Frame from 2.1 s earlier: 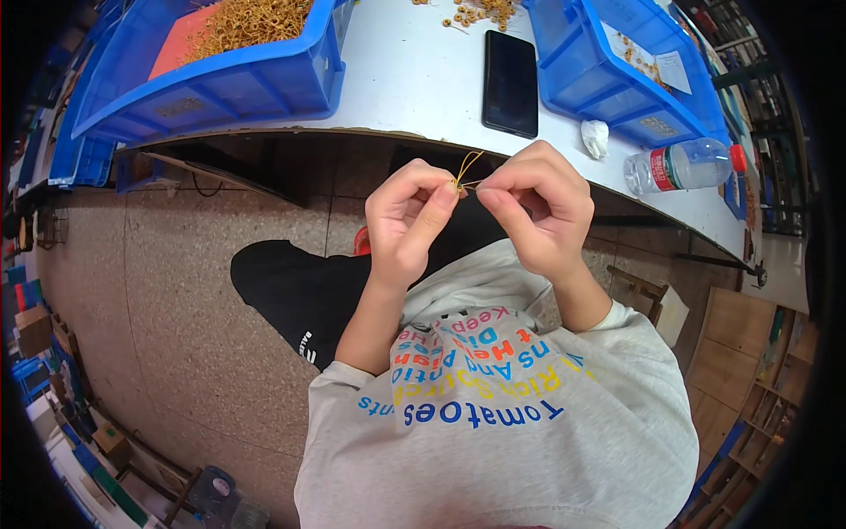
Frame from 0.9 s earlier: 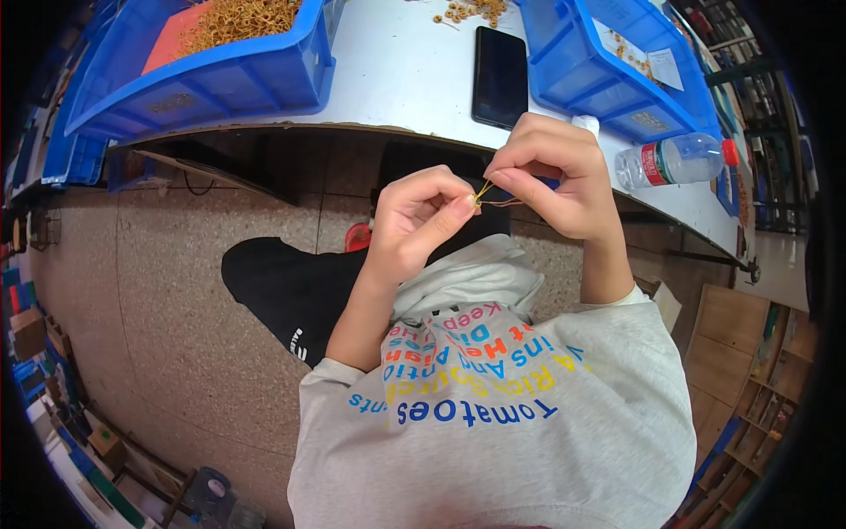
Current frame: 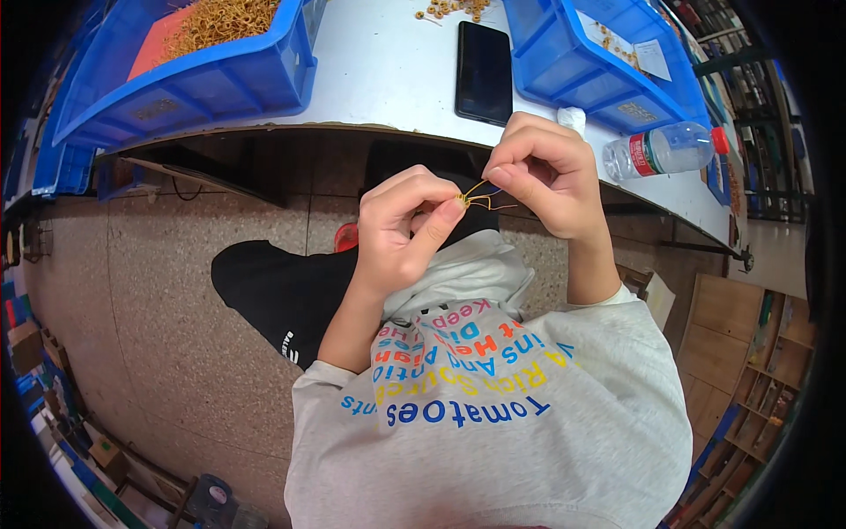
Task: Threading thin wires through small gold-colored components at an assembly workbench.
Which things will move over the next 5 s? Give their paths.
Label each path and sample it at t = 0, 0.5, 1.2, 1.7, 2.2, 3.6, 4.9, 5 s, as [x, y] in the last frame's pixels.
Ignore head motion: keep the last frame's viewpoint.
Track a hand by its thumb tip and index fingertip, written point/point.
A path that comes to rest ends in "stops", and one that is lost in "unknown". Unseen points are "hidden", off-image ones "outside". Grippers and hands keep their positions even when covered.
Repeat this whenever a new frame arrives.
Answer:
small gold wire-wound coil: [465, 200] [456, 187] [450, 198] [450, 188] [456, 183] [444, 170] hidden hidden
left hand: [459, 208]/[458, 210] [448, 196]/[452, 199] [447, 207]/[449, 203] [444, 197]/[450, 188] [443, 192]/[460, 203] [433, 182]/[454, 188] [423, 173]/[440, 172] [428, 173]/[442, 173]
right hand: [488, 181]/[487, 172] [494, 192]/[489, 178] [550, 156]/[544, 148] [447, 210]/[443, 180] [455, 198]/[449, 174] [443, 183]/[435, 163] outside [436, 4]/[442, 1]

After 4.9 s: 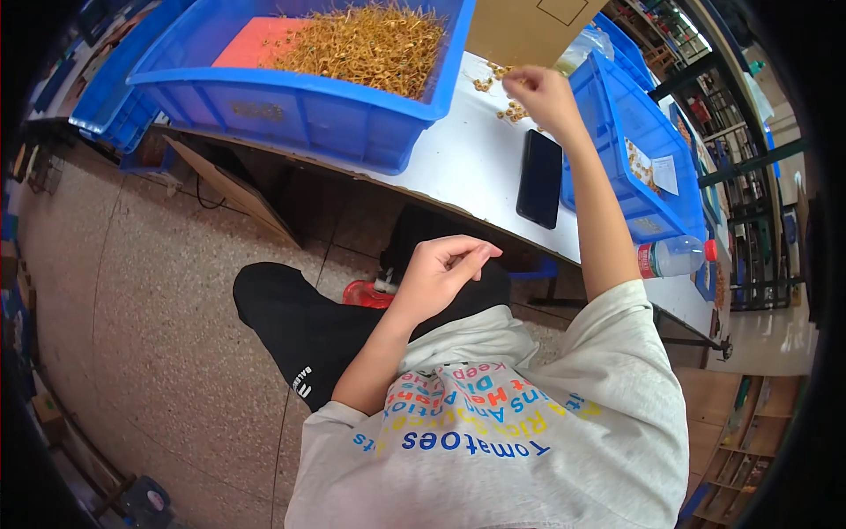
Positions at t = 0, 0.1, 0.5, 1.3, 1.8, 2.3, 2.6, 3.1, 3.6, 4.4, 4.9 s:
small gold wire-wound coil: hidden hidden hidden hidden [482, 124] [482, 171] [494, 173] [481, 164] [477, 161] [490, 181] [504, 199]
left hand: [486, 255]/[497, 256] [488, 256]/[497, 257] [495, 258]/[501, 260] [496, 235]/[499, 237] [455, 159]/[468, 177] [459, 155]/[482, 175] [486, 174]/[493, 182] [477, 172]/[484, 176] [469, 171]/[474, 169] [476, 197]/[485, 186] [493, 211]/[512, 207]
right hand: [508, 88]/[511, 86] [513, 106]/[516, 103] [515, 120]/[516, 119] [508, 113]/[506, 112] [511, 120]/[511, 117] [530, 153]/[530, 153] [530, 147]/[528, 143] [513, 137]/[513, 135] [505, 150]/[506, 150] [538, 166]/[523, 152] [524, 173]/[515, 165]

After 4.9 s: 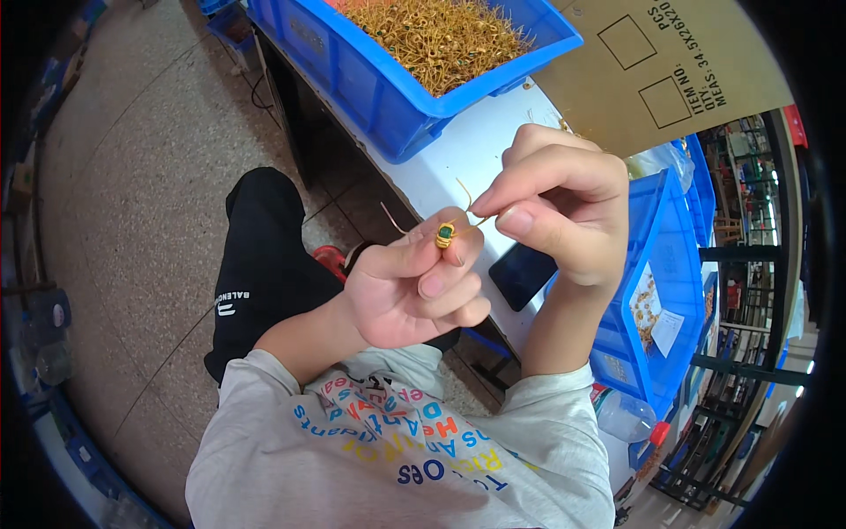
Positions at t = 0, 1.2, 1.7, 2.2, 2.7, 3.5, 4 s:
small gold wire-wound coil: [446, 235] [449, 224] [447, 211] [450, 203] [450, 206] [480, 298] [487, 309]
left hand: [429, 243]/[451, 250] [429, 218]/[454, 230] [431, 213]/[452, 218] [427, 216]/[441, 203] [427, 218]/[441, 205] [467, 297]/[479, 297] [475, 312]/[486, 309]
right hand: [487, 220]/[479, 204] [473, 205]/[460, 195] [477, 190]/[464, 180] [482, 180]/[484, 179] [484, 188]/[490, 191] [529, 293]/[529, 286] [537, 300]/[539, 297]

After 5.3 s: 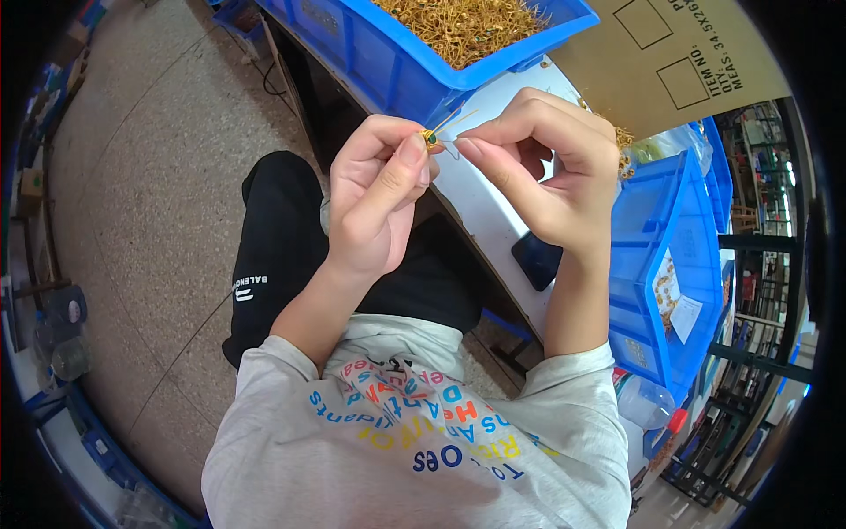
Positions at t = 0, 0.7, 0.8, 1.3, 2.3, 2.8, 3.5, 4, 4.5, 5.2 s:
small gold wire-wound coil: [430, 138] [456, 162] [456, 162] [445, 165] [464, 169] [444, 160] [441, 164] [466, 180] [463, 190] [462, 190]
left hand: [406, 155]/[420, 141] [447, 174]/[455, 161] [444, 170]/[453, 159] [436, 175]/[442, 162] [457, 179]/[469, 161] [434, 175]/[443, 157] [434, 178]/[440, 166] [450, 190]/[457, 187] [441, 196]/[453, 195] [441, 194]/[469, 190]
right hand: [469, 162]/[476, 152] [491, 153]/[496, 149] [492, 156]/[495, 151] [515, 161]/[514, 151] [497, 167]/[498, 162] [484, 164]/[489, 152] [481, 193]/[489, 176] [497, 194]/[511, 188] [498, 193]/[506, 189] [485, 182]/[495, 178]

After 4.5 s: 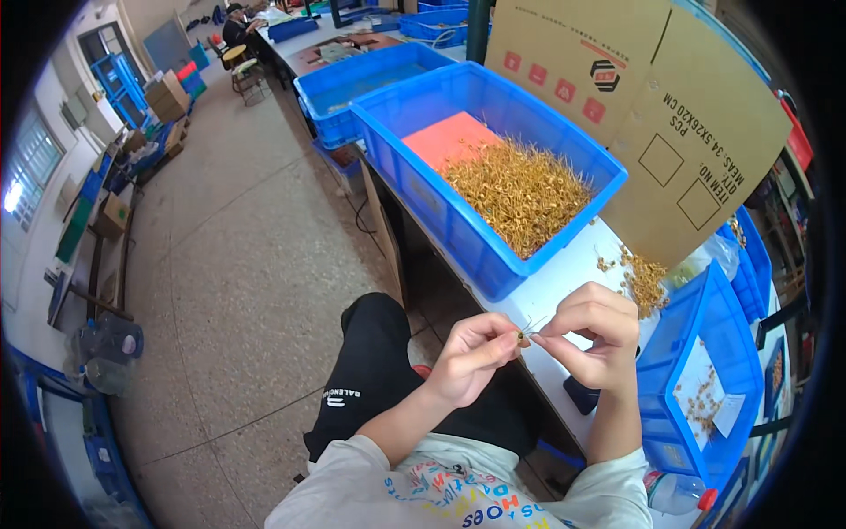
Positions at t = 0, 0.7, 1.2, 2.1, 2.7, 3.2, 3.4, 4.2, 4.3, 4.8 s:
small gold wire-wound coil: hidden hidden hidden hidden hidden hidden hidden [514, 336] [510, 333] [491, 302]
left hand: [508, 342]/[516, 342] [509, 341]/[527, 338] [524, 366]/[533, 368] [521, 409]/[519, 407] [515, 391]/[516, 388] [517, 383]/[523, 381] [521, 378]/[528, 377] [500, 339]/[515, 340] [497, 335]/[511, 336] [482, 311]/[490, 301]
right hand: [543, 340]/[547, 338] [535, 334]/[541, 331] [565, 147]/[568, 144] [607, 253]/[609, 251] [599, 225]/[600, 227] [647, 216]/[649, 220] [640, 209]/[639, 211] [514, 335]/[513, 325] [512, 330]/[511, 320] [509, 305]/[511, 300]

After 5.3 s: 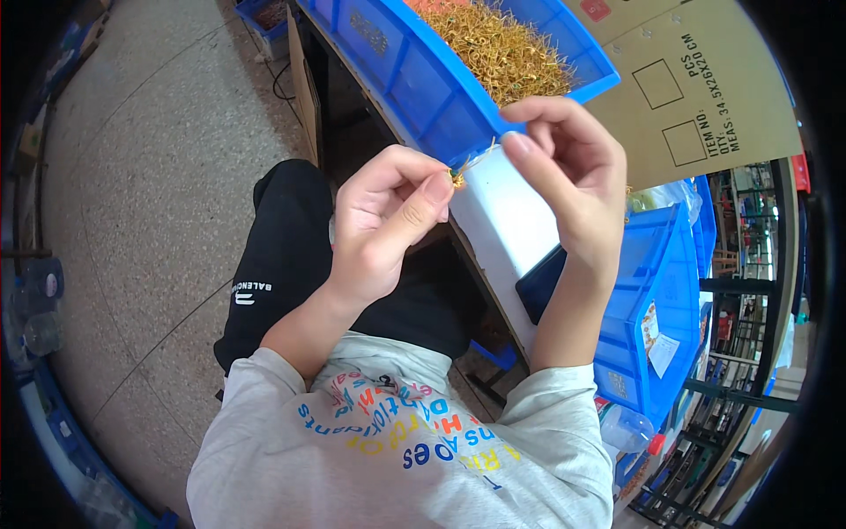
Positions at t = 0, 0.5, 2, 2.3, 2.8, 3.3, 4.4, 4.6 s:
small gold wire-wound coil: [457, 180] [469, 196] [444, 170] [446, 175] [426, 157] [440, 173] [419, 178] [419, 182]
left hand: [439, 195]/[447, 188] [450, 199]/[459, 201] [432, 176]/[459, 194] [436, 187]/[464, 206] [414, 174]/[441, 175] [430, 183]/[440, 172] [410, 186]/[419, 181] [418, 197]/[428, 189]
right hand: [509, 149]/[513, 137] [489, 184]/[490, 170] [465, 181]/[469, 177] [466, 177]/[470, 174] [459, 171]/[464, 164] [483, 175]/[493, 164] [471, 199]/[475, 188] [481, 211]/[486, 182]

